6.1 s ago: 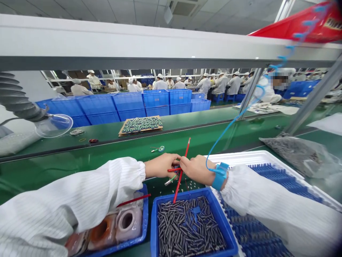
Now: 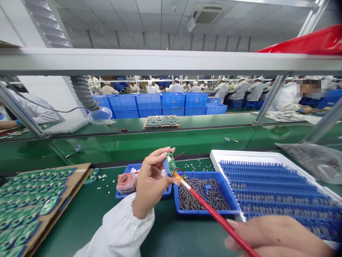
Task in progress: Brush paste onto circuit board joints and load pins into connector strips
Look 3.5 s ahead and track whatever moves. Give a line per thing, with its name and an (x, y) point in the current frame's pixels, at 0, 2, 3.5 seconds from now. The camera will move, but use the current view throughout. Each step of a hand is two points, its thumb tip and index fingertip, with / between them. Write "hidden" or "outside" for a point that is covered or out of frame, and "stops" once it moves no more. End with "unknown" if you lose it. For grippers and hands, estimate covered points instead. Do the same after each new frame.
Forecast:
small green circuit board with wires: (171, 163) (179, 172) (186, 141)
red brush with wide flat tip: hidden (273, 206) (192, 138)
thin red brush with fine tip: hidden (259, 195) (198, 135)
left hand: (182, 182)/(169, 157) (188, 187)/(177, 164) (190, 146)/(189, 137)

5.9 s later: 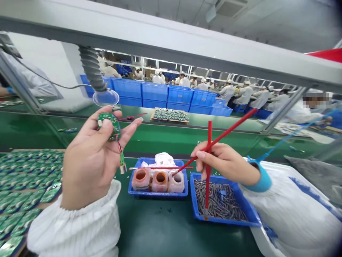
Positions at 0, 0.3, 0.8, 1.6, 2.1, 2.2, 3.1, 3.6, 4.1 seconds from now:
small green circuit board with wires: (109, 126) (109, 126) (110, 126) (108, 127) (111, 126) (114, 125) (103, 122) stops
red brush with wide flat tip: (208, 170) (186, 170) (178, 175) (178, 181) (179, 183) (181, 183) (199, 177) (206, 179) (214, 178)
thin red brush with fine tip: (214, 142) (187, 142) (175, 148) (166, 162) (166, 164) (168, 164) (191, 170) (196, 169) (203, 165)
left hand: (113, 121)/(113, 110) (109, 122)/(109, 108) (114, 119)/(112, 111) (115, 122)/(107, 112) (104, 119)/(107, 110) (108, 119)/(106, 109) (99, 116)/(91, 109) (103, 116)/(94, 108) (97, 114)/(90, 110)
right hand: (195, 151)/(193, 158) (170, 152)/(173, 157) (163, 159)/(168, 162) (163, 163)/(165, 165) (162, 164)/(166, 174) (162, 165)/(166, 177) (185, 172)/(186, 182) (194, 168)/(191, 177) (205, 163)/(199, 172)

